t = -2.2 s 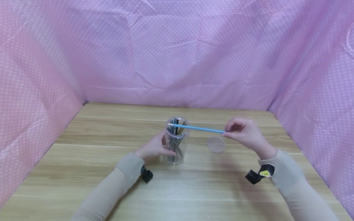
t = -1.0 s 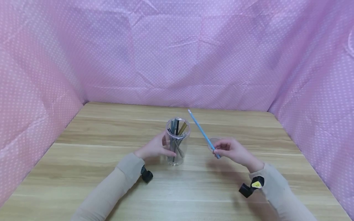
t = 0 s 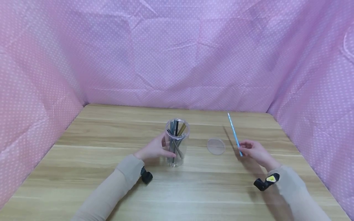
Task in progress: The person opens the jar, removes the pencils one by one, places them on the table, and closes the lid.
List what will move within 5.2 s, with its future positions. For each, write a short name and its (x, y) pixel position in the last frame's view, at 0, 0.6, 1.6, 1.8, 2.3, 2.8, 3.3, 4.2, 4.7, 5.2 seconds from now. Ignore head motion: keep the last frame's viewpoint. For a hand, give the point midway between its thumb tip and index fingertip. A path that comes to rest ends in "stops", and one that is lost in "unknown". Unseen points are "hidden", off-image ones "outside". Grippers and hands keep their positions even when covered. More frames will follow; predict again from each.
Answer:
light blue pencil: (235, 134) (230, 141) (227, 143) stops
right hand: (238, 149) (235, 154) (231, 156) (231, 157) (233, 154) (233, 149) (217, 138) (183, 122) (171, 127) (169, 130)

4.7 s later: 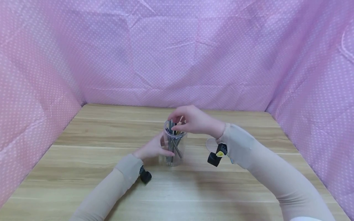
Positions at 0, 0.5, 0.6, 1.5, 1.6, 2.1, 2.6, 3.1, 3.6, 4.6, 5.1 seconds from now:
dark navy pencil: (175, 145) (175, 145) (175, 145) (175, 145) (175, 145) (175, 145) (175, 138) (179, 128) (189, 124) (196, 124) (197, 125)
right hand: (169, 126) (167, 129) (166, 129) (165, 131) (165, 131) (166, 132) (171, 123) (184, 111) (202, 110) (221, 117) (222, 119)

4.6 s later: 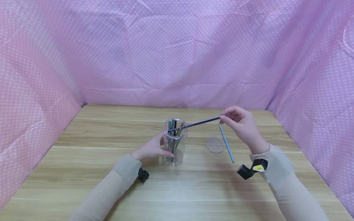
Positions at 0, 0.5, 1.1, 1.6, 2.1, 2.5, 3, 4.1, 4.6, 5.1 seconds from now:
dark navy pencil: (196, 123) (197, 125) (199, 126) (199, 126) (197, 130) (198, 136) (222, 132) (236, 141) (233, 142) (233, 143)
right hand: (221, 116) (222, 118) (218, 122) (219, 126) (213, 139) (208, 150) (226, 146) (240, 154) (238, 155) (237, 155)

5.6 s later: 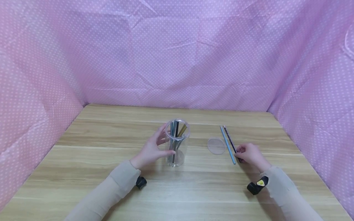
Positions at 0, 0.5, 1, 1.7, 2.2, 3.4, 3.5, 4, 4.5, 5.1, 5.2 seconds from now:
right hand: (236, 157) (240, 150) (235, 146) (207, 132) (184, 121) (171, 127) (171, 128) (171, 130) (170, 131) (170, 126) (171, 123)

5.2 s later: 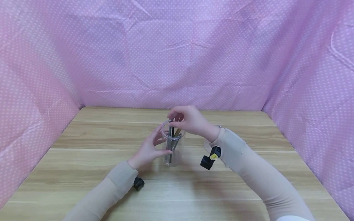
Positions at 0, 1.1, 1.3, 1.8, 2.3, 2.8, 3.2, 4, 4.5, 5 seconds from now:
teal green pencil: (170, 138) (176, 121) (180, 118) (194, 113) (207, 110) (220, 113) (227, 112) (244, 128) (243, 137) (236, 140)
right hand: (167, 123) (182, 105) (189, 102) (210, 99) (230, 104) (239, 113) (246, 120) (256, 134) (254, 145) (245, 152)

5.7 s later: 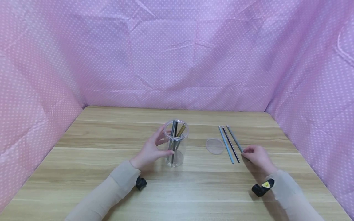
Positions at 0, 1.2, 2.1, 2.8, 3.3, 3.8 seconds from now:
teal green pencil: (237, 143) (235, 142) (231, 135) (231, 135) (231, 135) hidden
right hand: (243, 155) (240, 156) (242, 151) (226, 147) (206, 142) (193, 128)

